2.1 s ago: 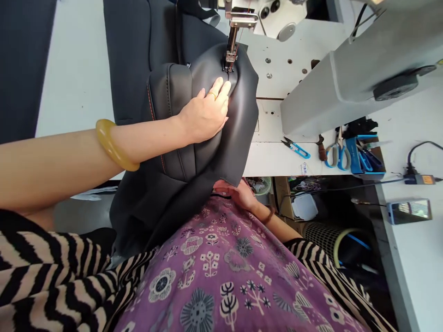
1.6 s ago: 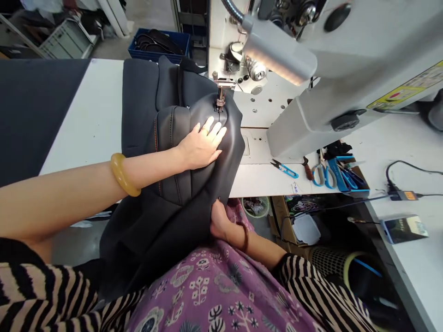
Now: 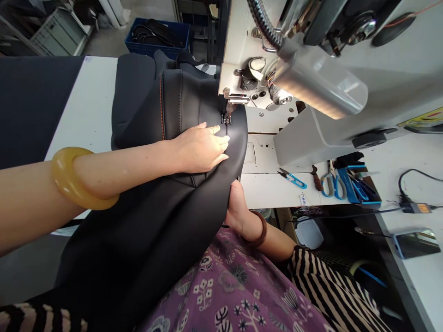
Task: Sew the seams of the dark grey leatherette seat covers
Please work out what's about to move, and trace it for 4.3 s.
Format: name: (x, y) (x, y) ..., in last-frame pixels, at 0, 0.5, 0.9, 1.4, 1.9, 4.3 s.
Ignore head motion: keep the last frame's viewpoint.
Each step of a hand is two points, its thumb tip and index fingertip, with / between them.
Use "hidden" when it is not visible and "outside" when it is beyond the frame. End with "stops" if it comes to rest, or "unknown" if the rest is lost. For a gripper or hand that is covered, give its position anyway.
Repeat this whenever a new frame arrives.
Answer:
dark grey leatherette seat cover: (173, 189) (175, 179) (187, 191) (185, 188) (188, 183) (206, 177)
left hand: (224, 155)/(219, 150) (222, 145)/(220, 144) (213, 157)/(224, 142) (217, 151)/(226, 137) (216, 143)/(226, 136) (218, 152)/(224, 139)

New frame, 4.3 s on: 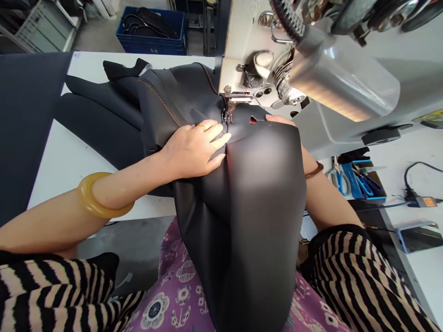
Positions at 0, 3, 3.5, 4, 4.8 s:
dark grey leatherette seat cover: (208, 180) (191, 151) (197, 142) (199, 142) (207, 152)
left hand: (219, 154)/(225, 139) (263, 197)/(254, 181) (219, 188)/(201, 192) (213, 190)/(197, 194) (214, 155)/(225, 132)

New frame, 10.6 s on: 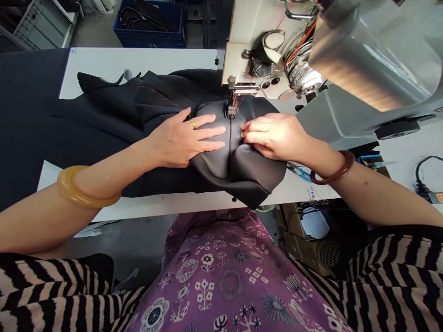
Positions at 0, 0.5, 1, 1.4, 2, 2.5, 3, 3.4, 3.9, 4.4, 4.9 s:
dark grey leatherette seat cover: (187, 138) (189, 138) (193, 143) (189, 140) (184, 137) (183, 145) (181, 150) (182, 143) (182, 142) (181, 144) (179, 149)
left hand: (196, 149)/(220, 147) (195, 139)/(218, 128) (195, 139)/(204, 109) (200, 164)/(218, 163) (196, 148)/(215, 145) (202, 143)/(207, 117) (202, 140)/(209, 138) (213, 158)/(217, 151) (219, 159)/(221, 150) (216, 155)/(220, 150) (221, 159)/(223, 146)
right hand: (244, 143)/(246, 147) (247, 133)/(245, 139) (249, 153)/(242, 159) (250, 148)/(243, 155) (251, 128)/(240, 133) (255, 134)/(230, 138) (251, 160)/(240, 162) (248, 178)/(252, 159) (243, 164)/(246, 165) (236, 155)/(232, 151) (231, 155)/(240, 159)

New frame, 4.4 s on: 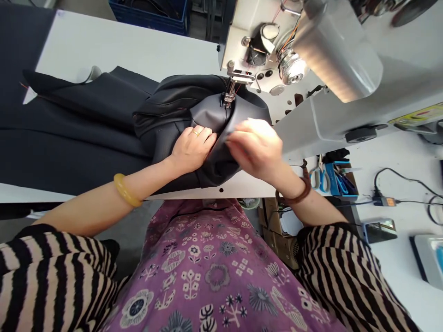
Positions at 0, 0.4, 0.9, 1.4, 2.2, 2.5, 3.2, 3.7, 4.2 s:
dark grey leatherette seat cover: (174, 127) (172, 133) (163, 131) (173, 144) (170, 141) (173, 139) (180, 148) (178, 149) (177, 153)
left hand: (208, 144)/(213, 140) (212, 148)/(215, 136) (208, 129)/(207, 138) (198, 144)/(216, 138) (204, 137)/(214, 127) (205, 125)/(215, 125) (201, 129)/(215, 125) (203, 134)/(219, 125) (204, 133)/(221, 121)
right hand: (227, 141)/(223, 138) (223, 145)/(230, 150) (222, 159)/(225, 128) (222, 144)/(225, 139) (222, 136)/(232, 127) (219, 134)/(229, 135) (244, 144)/(236, 139) (273, 102)/(254, 107) unknown

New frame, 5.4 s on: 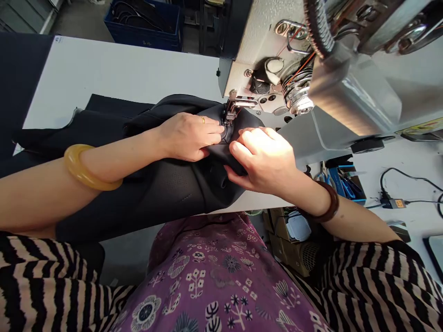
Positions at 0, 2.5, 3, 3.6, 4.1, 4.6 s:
dark grey leatherette seat cover: (179, 171) hidden (180, 141) (178, 180) (186, 183) (185, 179)

